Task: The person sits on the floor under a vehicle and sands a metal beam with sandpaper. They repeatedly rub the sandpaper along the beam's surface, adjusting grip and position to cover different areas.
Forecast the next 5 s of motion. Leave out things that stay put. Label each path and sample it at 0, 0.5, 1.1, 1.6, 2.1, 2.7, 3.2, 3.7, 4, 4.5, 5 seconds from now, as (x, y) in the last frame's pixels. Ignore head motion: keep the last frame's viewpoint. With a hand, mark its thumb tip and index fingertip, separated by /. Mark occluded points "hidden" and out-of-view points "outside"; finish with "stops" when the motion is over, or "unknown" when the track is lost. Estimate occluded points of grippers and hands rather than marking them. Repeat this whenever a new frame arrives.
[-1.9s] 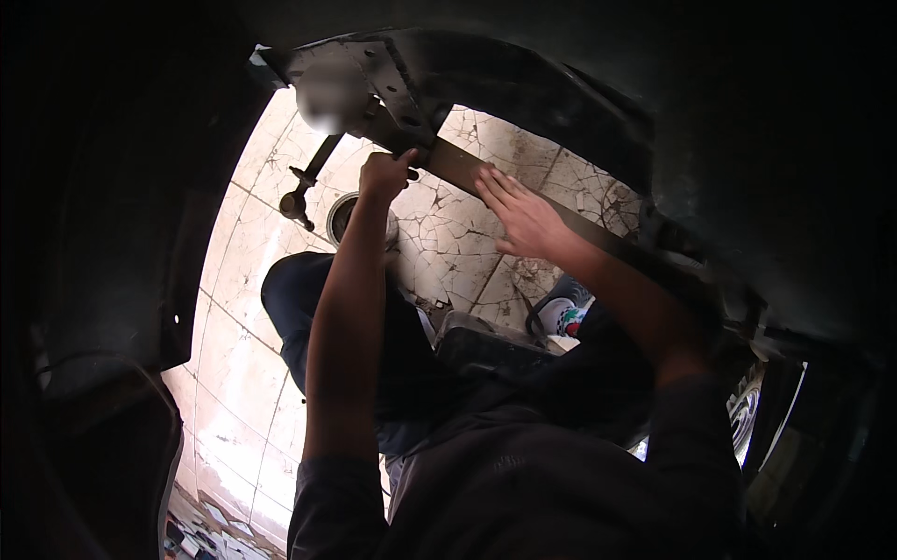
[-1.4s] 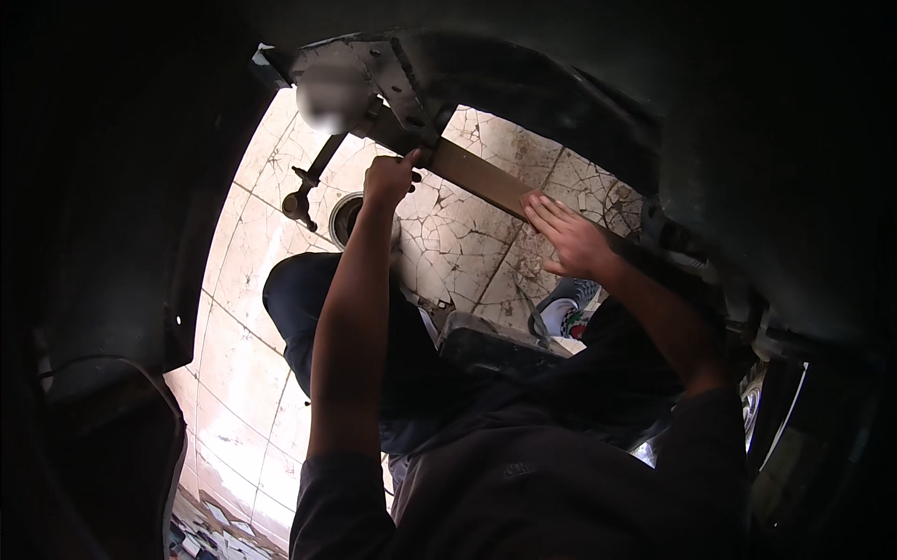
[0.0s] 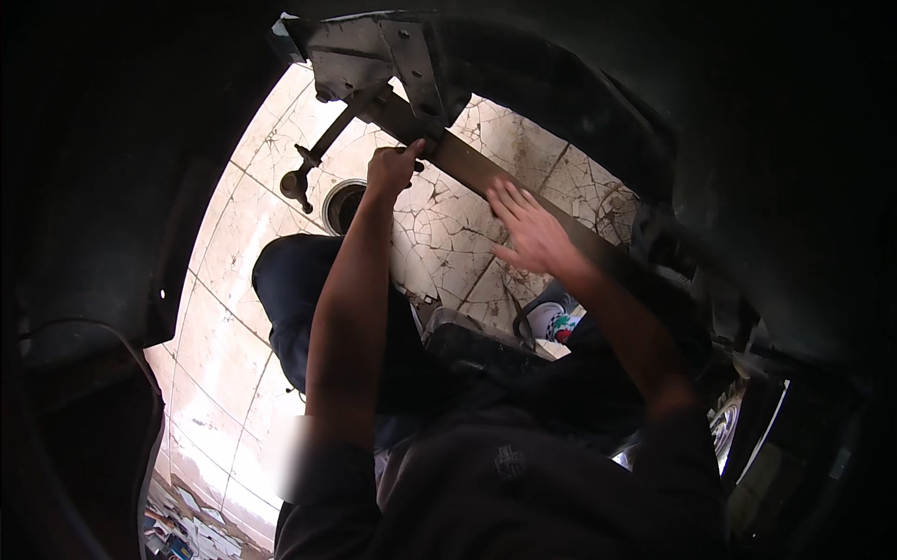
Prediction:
brown sandpaper piece: (498, 186) (509, 191) (482, 172) (453, 143) (492, 175) (521, 196) (492, 181) (453, 145) (493, 178) (472, 140) (462, 138)
left hand: (420, 139)/(415, 167) (427, 141)/(421, 171) (434, 140)/(427, 172) (433, 136)/(423, 168) (430, 144)/(413, 167) (434, 146)/(415, 167) stops
right hand: (497, 250)/(496, 191) (513, 250)/(510, 198) (480, 220)/(479, 173) (445, 198)/(449, 147) (493, 227)/(487, 177) (534, 257)/(519, 201) (509, 239)/(488, 184) (467, 217)/(455, 154) (499, 241)/(497, 182) (464, 167)/(466, 142) (464, 147)/(463, 144)

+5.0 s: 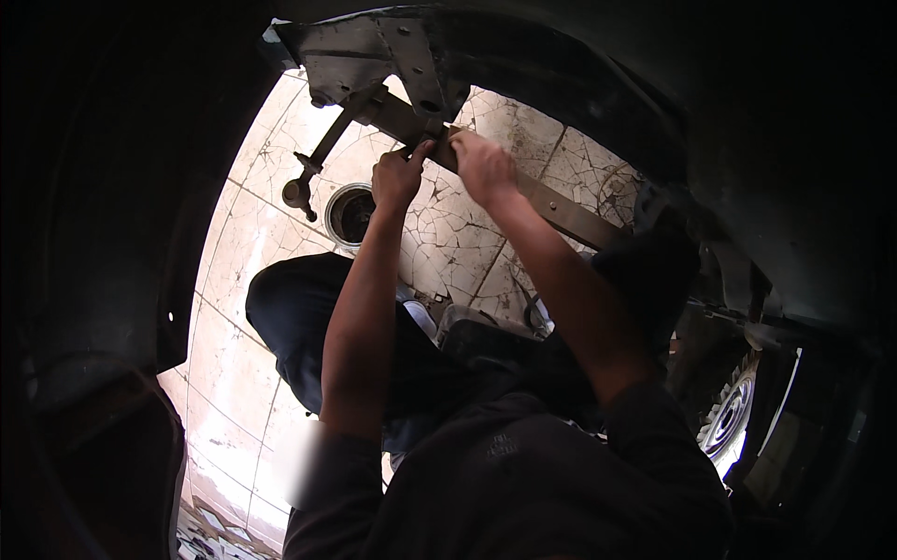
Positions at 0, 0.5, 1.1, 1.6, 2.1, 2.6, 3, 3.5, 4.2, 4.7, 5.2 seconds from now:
brown sandpaper piece: (455, 134) (451, 187) (452, 131) (465, 142) (454, 178) (443, 194) (476, 157) (483, 195) (525, 197) (496, 187) hidden
left hand: (430, 142)/(417, 164) (415, 137)/(409, 153) (428, 142)/(412, 151) (424, 142)/(411, 149) (424, 143)/(411, 148) (423, 144)/(410, 149) (426, 142)/(412, 148) (419, 144)/(406, 149) (421, 144)/(405, 148) (421, 143)/(413, 148) (421, 143)/(415, 152)
right hand: (458, 143)/(456, 141) (459, 182)/(461, 178) (455, 133)/(452, 126) (462, 139)/(460, 133) (454, 176)/(448, 167) (449, 194)/(438, 188) (482, 162)/(475, 153) (483, 195)/(482, 180) (517, 203)/(525, 183) (435, 209)/(483, 160) (497, 239)/(529, 183)

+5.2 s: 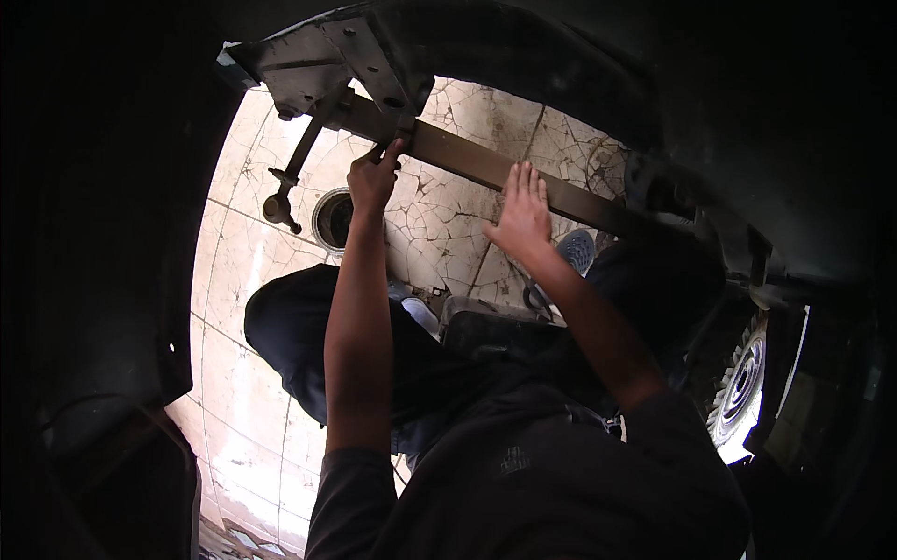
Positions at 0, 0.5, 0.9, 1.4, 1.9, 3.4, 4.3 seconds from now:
brown sandpaper piece: hidden hidden hidden (472, 157) (513, 183) (499, 181) (494, 180)
right hand: (488, 226)/(514, 166) (483, 218)/(500, 158) (416, 196)/(432, 127) (470, 220)/(468, 150) (524, 237)/(506, 177) (499, 209)/(490, 168) (488, 198)/(486, 173)

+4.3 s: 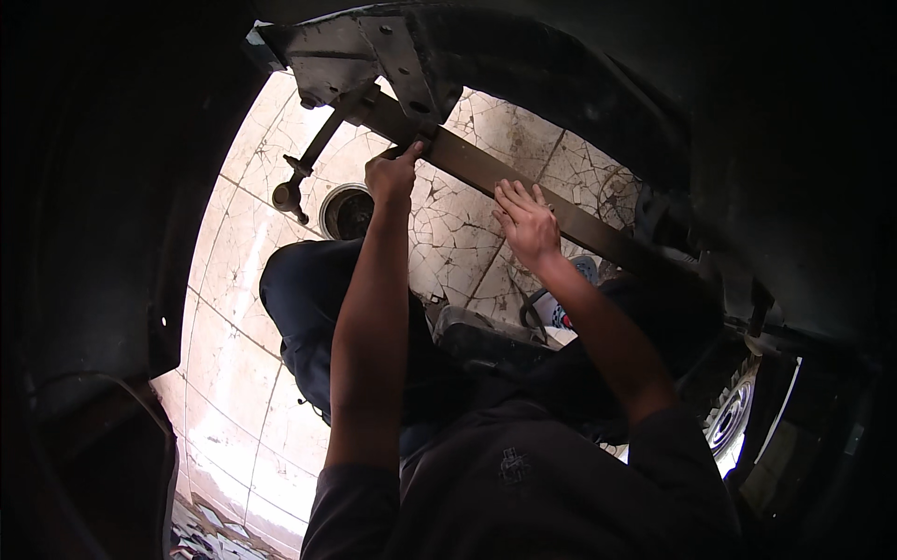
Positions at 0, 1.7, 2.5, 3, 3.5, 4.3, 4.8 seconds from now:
brown sandpaper piece: (505, 196) (495, 194) (486, 187) (469, 181) (444, 161) (458, 158) (448, 144)
right hand: (497, 213)/(498, 187) (498, 219)/(484, 191) (485, 215)/(480, 185) (481, 213)/(470, 177) (444, 222)/(444, 160) (464, 220)/(457, 157) (465, 207)/(450, 145)

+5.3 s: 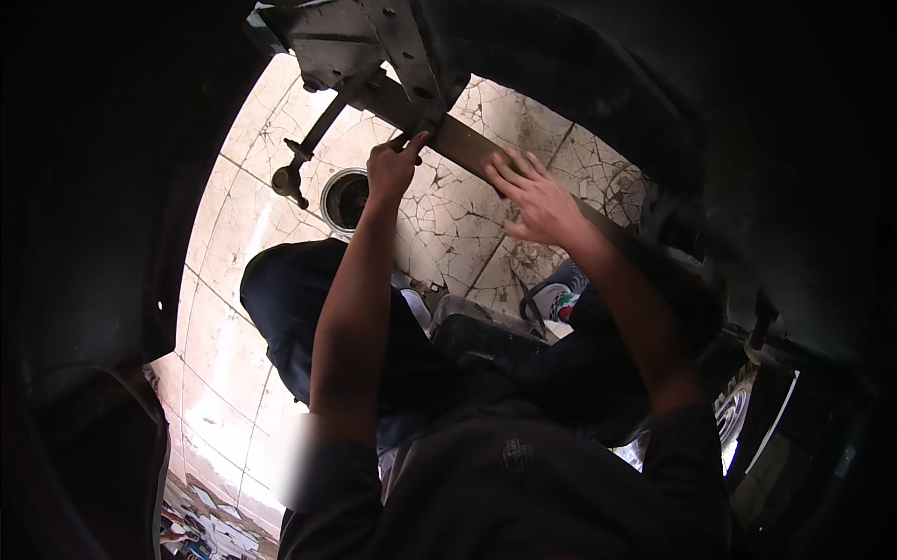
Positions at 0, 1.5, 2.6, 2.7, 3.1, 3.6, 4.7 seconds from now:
brown sandpaper piece: (505, 162) (467, 133) (544, 178) (530, 171) (525, 176) (474, 149) (524, 247)
thin dark hand tool: (401, 140) (403, 136) (396, 140) (396, 142) (397, 138) (396, 137) (486, 253)
left hand: (430, 133)/(416, 145) (433, 130)/(414, 137) (427, 132)/(407, 138) (425, 132)/(408, 138) (423, 130)/(406, 136) (423, 129)/(406, 135) (512, 254)/(505, 245)
right hand: (507, 220)/(486, 162) (462, 191)/(461, 133) (538, 227)/(539, 173) (518, 219)/(524, 163) (518, 227)/(520, 172) (468, 198)/(469, 148) (526, 250)/(518, 243)

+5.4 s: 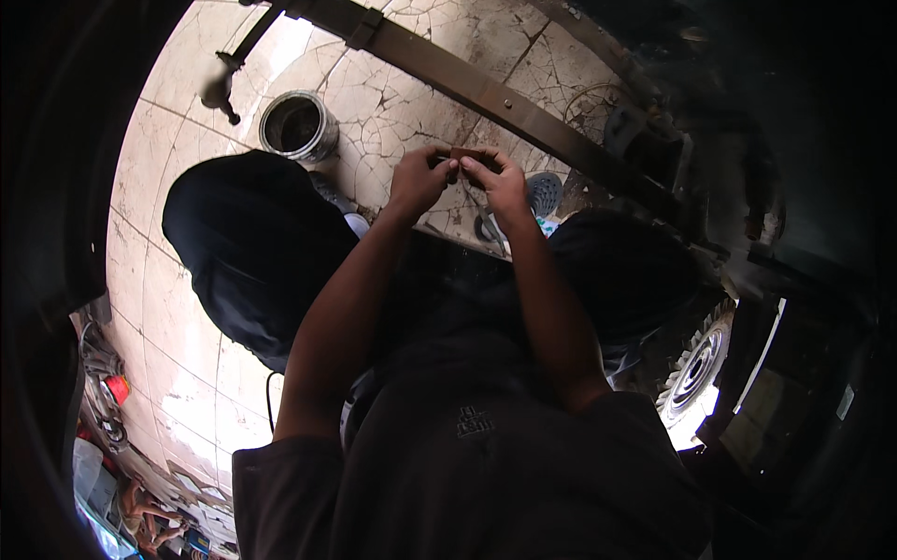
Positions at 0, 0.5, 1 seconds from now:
brown sandpaper piece: (465, 158) (488, 145) (481, 97)
left hand: (456, 162)/(454, 159) (462, 154)/(455, 152) (448, 144)/(444, 147)
right hand: (465, 158)/(465, 152) (490, 142)/(496, 138) (477, 103)/(480, 98)

